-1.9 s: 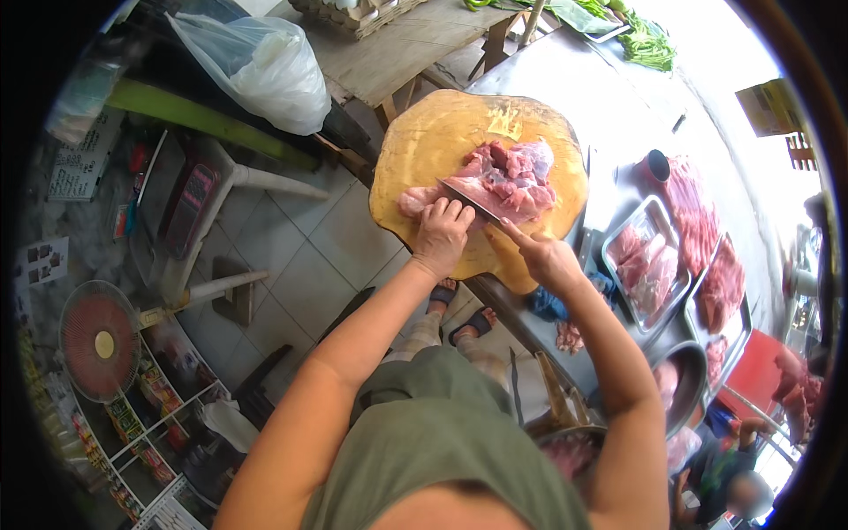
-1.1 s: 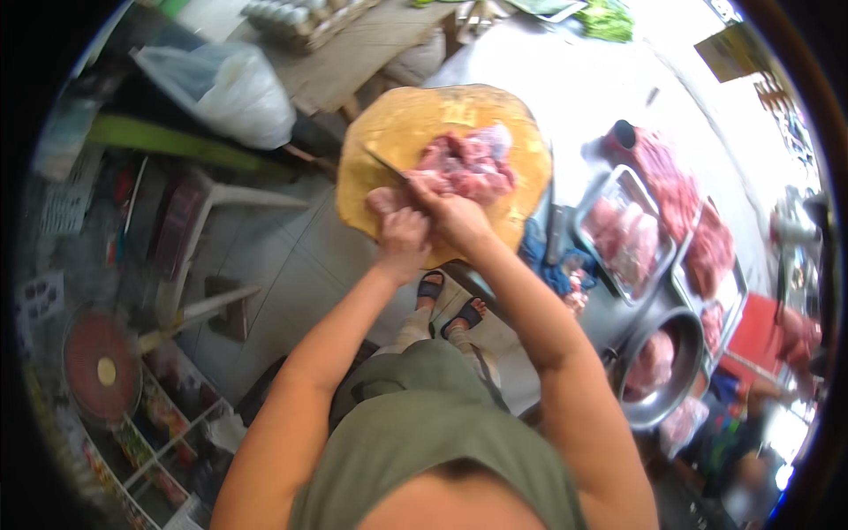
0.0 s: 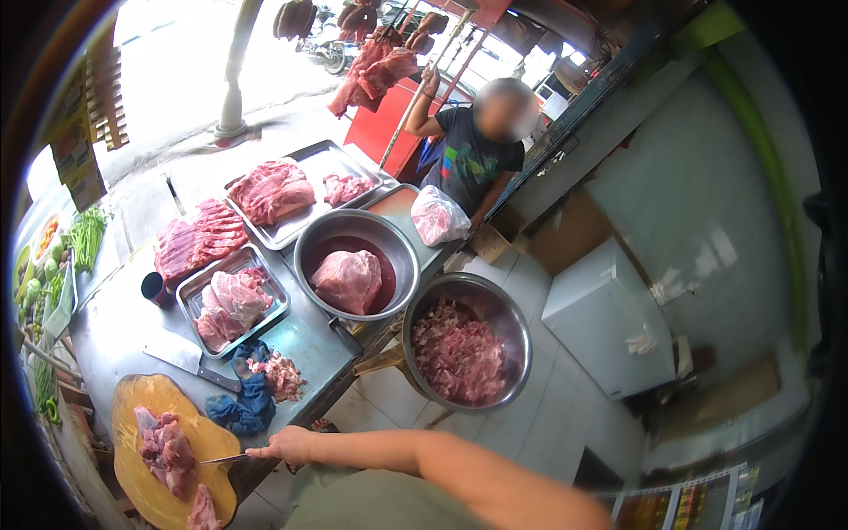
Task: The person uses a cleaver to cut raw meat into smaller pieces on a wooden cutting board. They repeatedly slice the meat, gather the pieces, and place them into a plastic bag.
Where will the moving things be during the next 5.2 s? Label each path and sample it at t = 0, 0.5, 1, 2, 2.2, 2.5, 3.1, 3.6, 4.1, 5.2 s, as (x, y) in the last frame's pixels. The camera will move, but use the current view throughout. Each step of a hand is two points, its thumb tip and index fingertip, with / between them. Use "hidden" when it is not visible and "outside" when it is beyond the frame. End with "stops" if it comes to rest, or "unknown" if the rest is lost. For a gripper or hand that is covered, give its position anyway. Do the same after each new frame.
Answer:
narrow black-handled knife: (232, 458) (235, 456) (296, 345) (304, 332) stops
broad steel cleaver: (175, 351) (175, 351) (175, 351) (175, 351) (175, 351) (174, 359) (163, 386) (189, 453) (198, 448) (195, 455)
flat pink pork slice: (203, 509) (161, 512) (176, 505) (178, 515) stops
left hand: (198, 518)/(190, 511) (154, 514)/(147, 494) (192, 510)/(174, 509) (146, 448)/(145, 440) (135, 454)/(132, 443) (163, 481)/(159, 492) (185, 466)/(173, 448) (199, 472)/(182, 455) (170, 460)/(157, 455) (201, 478)/(199, 474)
right hand: (290, 458)/(246, 452) (291, 468)/(250, 454) (322, 374)/(312, 347) (279, 364)/(265, 353) (244, 381)/(225, 376) (224, 379)/(203, 369) (232, 412)/(230, 408) (255, 454)/(259, 451) (266, 449)/(270, 444) (267, 448)/(271, 444)

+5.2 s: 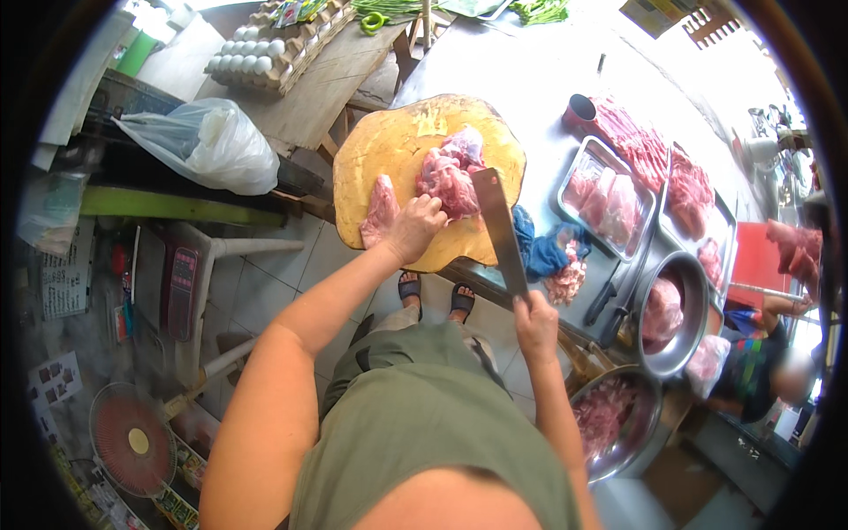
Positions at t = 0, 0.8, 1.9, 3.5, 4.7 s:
broad steel cleaver: (498, 228) (471, 245) (436, 202) (426, 188) (462, 170)
large raw pork chunk: (452, 176) (454, 172) (464, 178) (457, 177) (485, 172)
meaty pork bone: hidden (400, 201) (408, 185) hidden (409, 137)
left hand: (439, 224)/(441, 220) (390, 222)/(391, 214) (415, 196)/(408, 182) (420, 184)/(414, 162) (406, 134)/(404, 111)
right hand: (520, 298)/(522, 300) (502, 308)/(509, 313) (459, 265)/(466, 270) (435, 232)/(436, 235) (477, 224)/(486, 231)

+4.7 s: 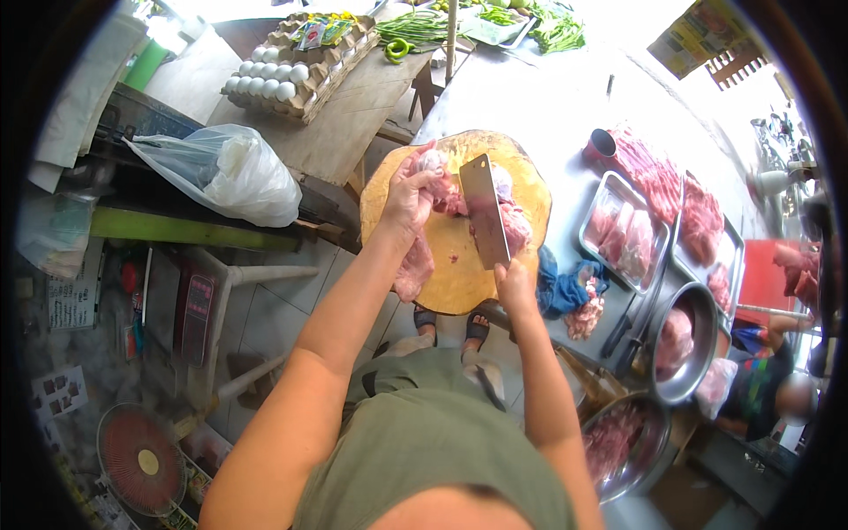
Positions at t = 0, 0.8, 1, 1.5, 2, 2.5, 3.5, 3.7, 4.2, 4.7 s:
broad steel cleaver: (485, 212) (490, 149) (439, 202) (479, 215) (486, 174) (454, 218) stops
meaty pork bone: (435, 179) (417, 209) (412, 214) (432, 213) (422, 226) (391, 167) (427, 202) stops
left hand: (432, 176)/(430, 151) (402, 219)/(391, 200) (400, 221)/(389, 201) (423, 212)/(415, 191) (405, 226)/(396, 210) (391, 163)/(385, 151) (425, 216)/(423, 194) (423, 217)/(422, 199) stops
right hand: (498, 264)/(506, 270) (486, 246)/(490, 251) (462, 247)/(470, 253) (497, 271)/(505, 278) (492, 262)/(497, 263) (467, 269)/(472, 269) stops

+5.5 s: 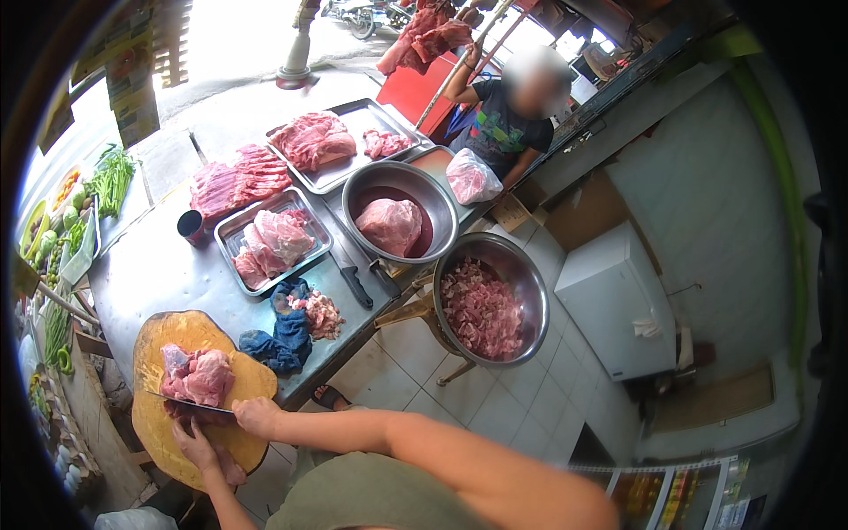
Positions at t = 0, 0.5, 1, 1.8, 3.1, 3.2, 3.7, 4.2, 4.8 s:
broad steel cleaver: (193, 408) (194, 408) (193, 406) (196, 408) (195, 407) (193, 406) (192, 403) (201, 390) (152, 363)
meaty pork bone: (183, 417) (185, 419) (184, 417) (185, 414) (178, 411) (182, 412) (177, 435) (153, 421) (175, 420)
left hand: (192, 422)/(180, 417) (195, 423)/(180, 416) (196, 422)/(182, 417) (198, 420)/(179, 413) (195, 411)/(175, 401) (189, 416)/(171, 404) (171, 435)/(167, 418) (152, 419)/(141, 400) (180, 430)/(173, 427)
right hand: (240, 413)/(243, 411) (240, 412)/(244, 411) (241, 414)/(243, 412) (241, 412)/(244, 409) (240, 412)/(243, 410) (240, 411)/(243, 409) (241, 412)/(244, 409) (248, 405)/(256, 401) (220, 403)/(222, 399)

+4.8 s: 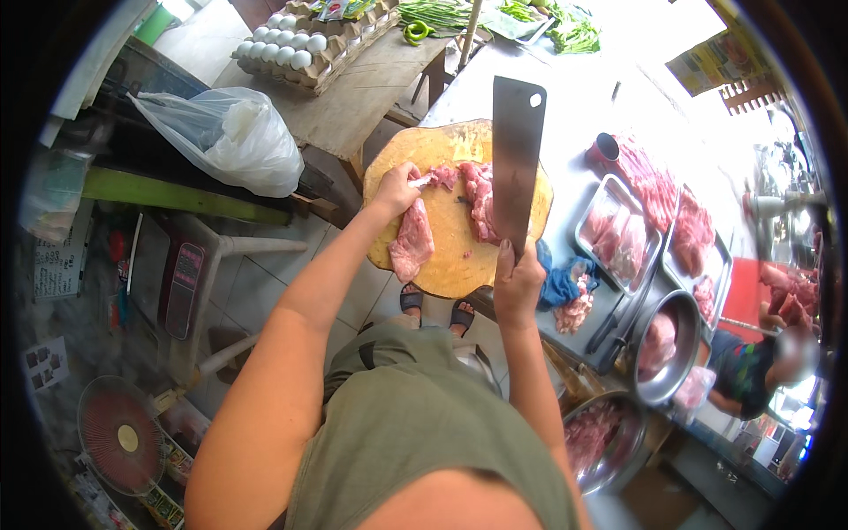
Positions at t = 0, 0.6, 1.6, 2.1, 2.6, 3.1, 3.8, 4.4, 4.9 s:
broad steel cleaver: (515, 156) (523, 162) (503, 163) (477, 211) (461, 175) (457, 195) (483, 186) (499, 165) (488, 168)
meaty pork bone: (427, 179) (425, 181) (418, 186) (443, 183) (406, 186) (400, 190) (432, 178) (429, 181) (423, 183)
left hand: (417, 187)/(416, 178) (415, 187)/(411, 173) (404, 189)/(402, 180) (433, 177)/(433, 176) (384, 191)/(387, 185) (395, 184)/(393, 180) (423, 184)/(416, 179) (426, 180)/(424, 178) (419, 182)/(415, 178)
right hand: (505, 247)/(506, 247) (497, 250)/(499, 253) (492, 246)/(495, 251) (488, 265)/(494, 272) (465, 251)/(472, 253) (469, 252)/(469, 252) (494, 250)/(500, 255) (502, 248)/(506, 252) (495, 248)/(499, 252)

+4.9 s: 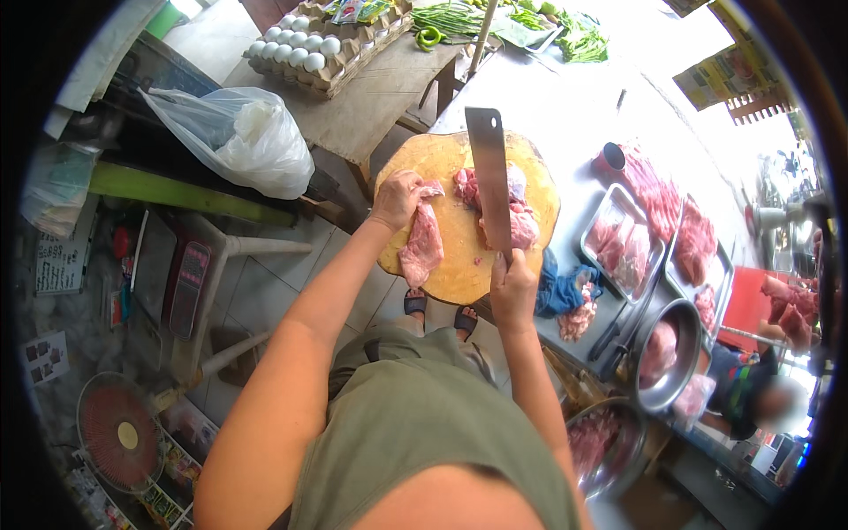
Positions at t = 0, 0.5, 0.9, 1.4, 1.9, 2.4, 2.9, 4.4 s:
broad steel cleaver: (490, 178) (488, 183) (480, 210) (518, 155) (492, 166) (506, 167) (486, 211) (476, 223)
left hand: (423, 189)/(419, 185) (418, 196)/(418, 189) (430, 178)/(429, 177) (427, 197)/(430, 189) (425, 198)/(428, 192) (400, 193)/(399, 191) (422, 181)/(427, 176) (432, 207)/(422, 162)
right hand: (496, 255)/(500, 259) (496, 255)/(501, 260) (487, 262)/(496, 267) (497, 246)/(499, 250) (491, 252)/(495, 256) (496, 253)/(499, 258) (496, 267)/(501, 272) (482, 281)/(489, 289)

